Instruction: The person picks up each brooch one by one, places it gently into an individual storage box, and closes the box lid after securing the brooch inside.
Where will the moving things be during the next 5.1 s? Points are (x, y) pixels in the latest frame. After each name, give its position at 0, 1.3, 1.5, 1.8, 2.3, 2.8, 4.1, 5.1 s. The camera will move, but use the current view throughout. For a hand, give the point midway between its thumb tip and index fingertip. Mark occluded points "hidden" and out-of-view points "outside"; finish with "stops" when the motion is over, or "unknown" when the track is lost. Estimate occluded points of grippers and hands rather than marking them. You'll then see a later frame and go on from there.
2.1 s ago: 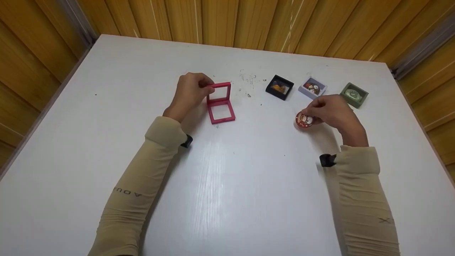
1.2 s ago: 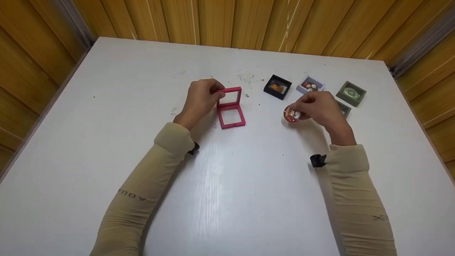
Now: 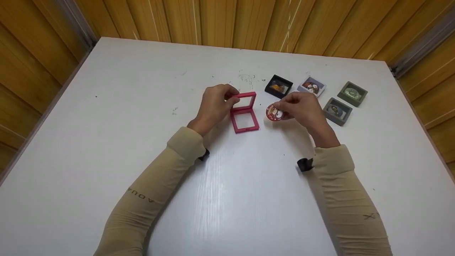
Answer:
pink hinged display box: (244, 114) (254, 121) stops
round red and white brooch: (274, 113) (260, 123) (259, 125) (259, 127) stops
left hand: (243, 98) (254, 104) stops
right hand: (281, 108) (265, 116) (264, 119) (263, 120) (263, 122) (262, 122) (264, 122) (272, 124)

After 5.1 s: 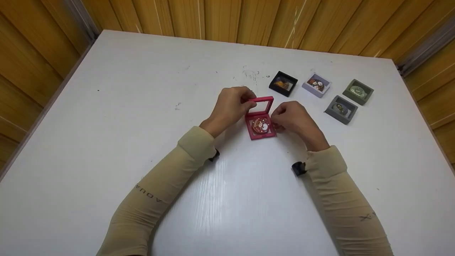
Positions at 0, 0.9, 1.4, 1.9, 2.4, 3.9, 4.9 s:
left hand: (260, 104) (260, 104) (260, 107) (261, 114) (262, 123) (265, 129) (250, 122)

